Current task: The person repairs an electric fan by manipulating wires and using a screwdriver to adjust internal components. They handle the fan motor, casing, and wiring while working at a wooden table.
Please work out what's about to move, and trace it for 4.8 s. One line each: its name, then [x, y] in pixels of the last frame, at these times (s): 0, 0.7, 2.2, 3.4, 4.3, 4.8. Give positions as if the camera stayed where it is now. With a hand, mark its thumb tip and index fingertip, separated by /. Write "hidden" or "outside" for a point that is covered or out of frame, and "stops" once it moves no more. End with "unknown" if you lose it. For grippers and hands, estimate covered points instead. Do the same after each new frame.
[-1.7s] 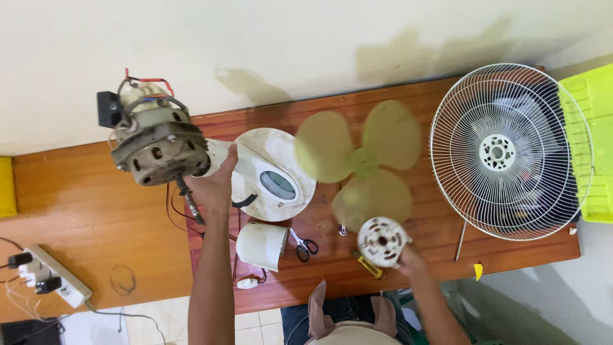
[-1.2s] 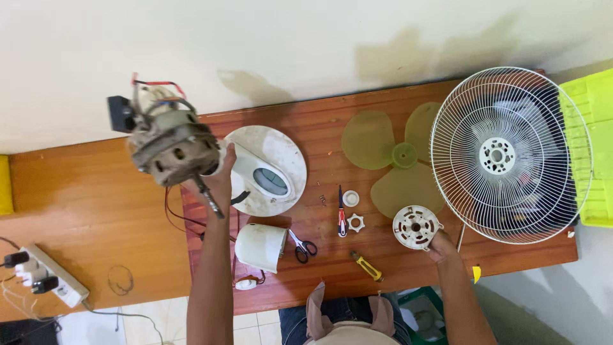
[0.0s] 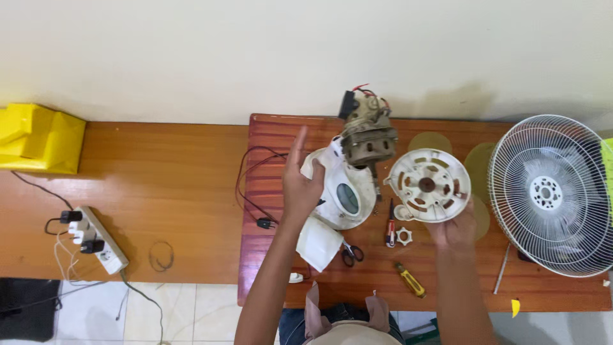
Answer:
white dome-shaped motor cover: [319, 243] [319, 243] [316, 86] [353, 130] stops
round white slotted motor plate: [428, 185] [416, 208] [383, 233] [397, 220] [390, 195] [373, 208]
left hand: [318, 160]/[304, 129] [317, 246]/[294, 201] [322, 145]/[271, 62] [348, 183]/[320, 93] [346, 184]/[317, 97] [341, 180]/[315, 96]
right hand: [460, 187]/[445, 167] [425, 223]/[435, 205] [403, 242]/[397, 224] [406, 239]/[413, 215] [391, 210]/[407, 195] [368, 226]/[387, 215]

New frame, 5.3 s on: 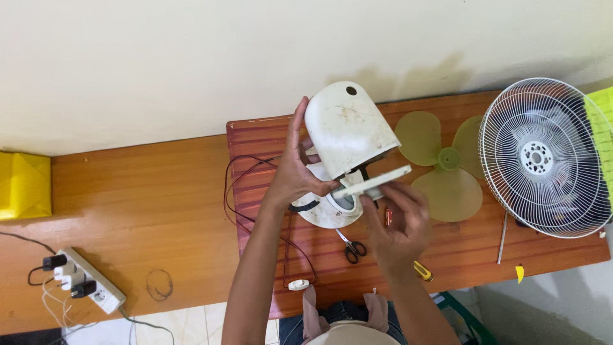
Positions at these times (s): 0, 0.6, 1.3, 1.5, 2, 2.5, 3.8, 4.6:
white dome-shaped motor cover: [350, 127] [351, 127] [354, 127] [352, 126] [360, 126] stops
round white slotted motor plate: [372, 182] [371, 167] [371, 166] [370, 166] [381, 164] [379, 165] [380, 161] [374, 165]
left hand: [339, 184]/[303, 99] [344, 181]/[304, 99] [350, 178]/[308, 94] [354, 187]/[304, 95] [366, 184]/[309, 96] [361, 188]/[312, 101] [365, 175]/[329, 112] [359, 194]/[331, 115]
right hand: [364, 200]/[383, 187] [367, 183]/[385, 171] [366, 180]/[380, 166] [370, 183]/[380, 170] [415, 148]/[404, 126] [407, 158]/[403, 137] [408, 149]/[403, 134] [384, 165]/[390, 122]

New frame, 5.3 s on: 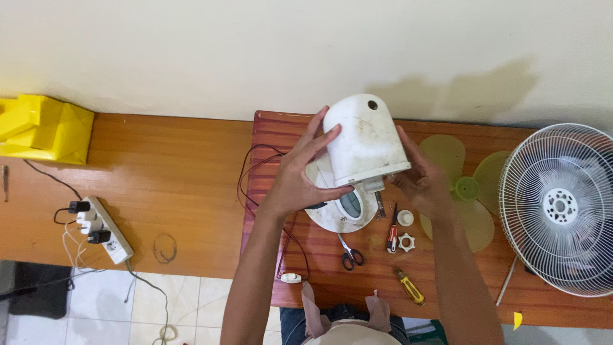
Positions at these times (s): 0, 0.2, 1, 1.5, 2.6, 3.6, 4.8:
small metal screw: hidden hidden hidden hidden hidden [366, 235] [354, 200]
left hand: [350, 191]/[342, 127] [355, 191]/[336, 127] [353, 186]/[346, 107] [329, 196]/[291, 152] [344, 238]/[339, 225] [361, 231]/[363, 230] [345, 199]/[354, 191]
right hand: [387, 177]/[399, 131] [387, 174]/[395, 129] [386, 167]/[397, 127] [410, 187]/[407, 181] [382, 218]/[381, 214] [369, 239]/[370, 231] [398, 255]/[400, 239]

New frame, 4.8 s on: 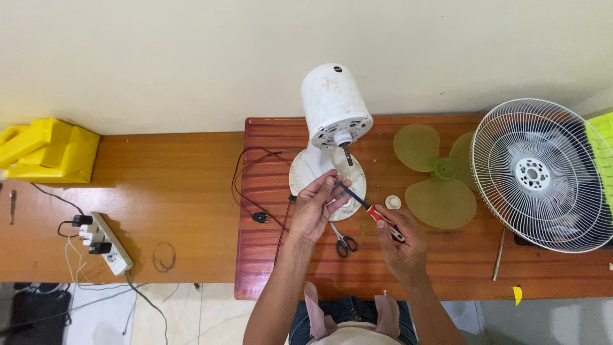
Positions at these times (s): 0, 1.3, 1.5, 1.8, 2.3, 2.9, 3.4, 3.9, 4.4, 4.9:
red, white and black screwdriver: [374, 213] [366, 176] [365, 175] [362, 173] [360, 176] [359, 177] [365, 173] [364, 173] [363, 174] [358, 174]
small metal screw: [338, 181] [345, 131] [346, 129] [344, 128] hidden hidden hidden hidden hidden hidden
left hand: [329, 180]/[337, 174] [339, 131]/[345, 139] [340, 132]/[345, 137] [339, 130]/[343, 137] [343, 146]/[344, 159] [349, 151]/[354, 162] [360, 151]/[361, 161] [345, 152]/[362, 159] [354, 147]/[358, 155] [353, 148]/[354, 158]
right hand: [380, 222]/[380, 207] [362, 185]/[370, 170] [359, 185]/[368, 169] [357, 184]/[365, 168] [365, 178]/[363, 170] [359, 189]/[368, 170] [357, 197]/[380, 176] [361, 185]/[374, 172] [357, 191]/[370, 171] [355, 193]/[366, 177]

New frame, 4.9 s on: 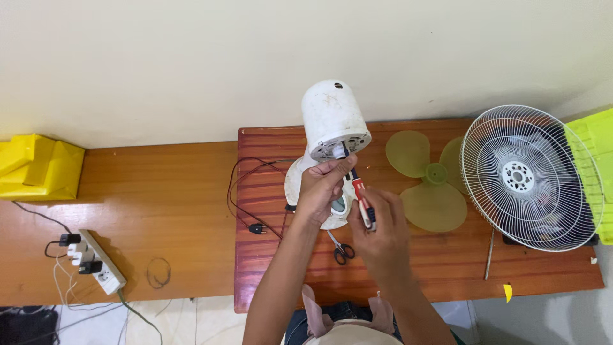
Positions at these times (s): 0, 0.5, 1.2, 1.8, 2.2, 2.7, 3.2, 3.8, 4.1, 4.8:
red, white and black screwdriver: [358, 186] [361, 186] [378, 203] [387, 199] [393, 205] [358, 212] [358, 214] [341, 202] [338, 199] [330, 201]
small metal screw: hidden hidden hidden hidden [362, 189] [336, 175] [334, 181] [327, 159] [326, 157] hidden
left hand: [350, 158]/[351, 167] [353, 160]/[357, 164] [352, 209]/[355, 207] [352, 212]/[351, 206] [358, 196]/[363, 190] [327, 179]/[336, 178] [329, 181]/[337, 181] [323, 164]/[333, 165] [320, 159]/[329, 161] [325, 172]/[333, 173]
right hand: [355, 204]/[367, 189] [354, 203]/[366, 185] [369, 207]/[373, 205] [372, 197]/[370, 197] [367, 196]/[368, 190] [359, 226]/[358, 199] [359, 224]/[357, 205] [339, 210]/[341, 198] [334, 204]/[336, 193] [337, 197]/[331, 194]

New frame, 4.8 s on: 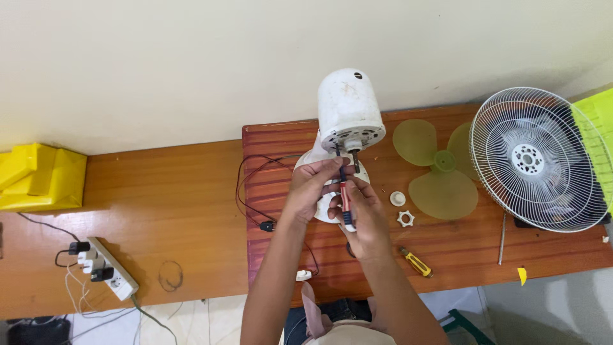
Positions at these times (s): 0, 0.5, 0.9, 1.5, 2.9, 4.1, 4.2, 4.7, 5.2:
red, white and black screwdriver: [344, 190] [341, 188] [343, 186] [340, 186] [389, 204] [375, 208] [371, 209] [368, 217] [376, 212]
small metal screw: hidden hidden hidden hidden hidden [359, 207] [356, 208] [333, 188] [354, 180]
left hand: [337, 161]/[345, 162] [336, 160]/[341, 164] [336, 165]/[344, 164] [327, 158]/[340, 159] [361, 206]/[362, 196] [354, 208]/[354, 205] [350, 207]/[352, 204] [327, 189]/[335, 187] [348, 181]/[356, 179]
right hand: [351, 186]/[345, 183] [350, 187]/[339, 191] [355, 190]/[338, 191] [352, 189]/[335, 190] [380, 203]/[383, 205] [358, 210]/[357, 206] [356, 213]/[354, 202] [368, 226]/[368, 210] [379, 224]/[376, 208]

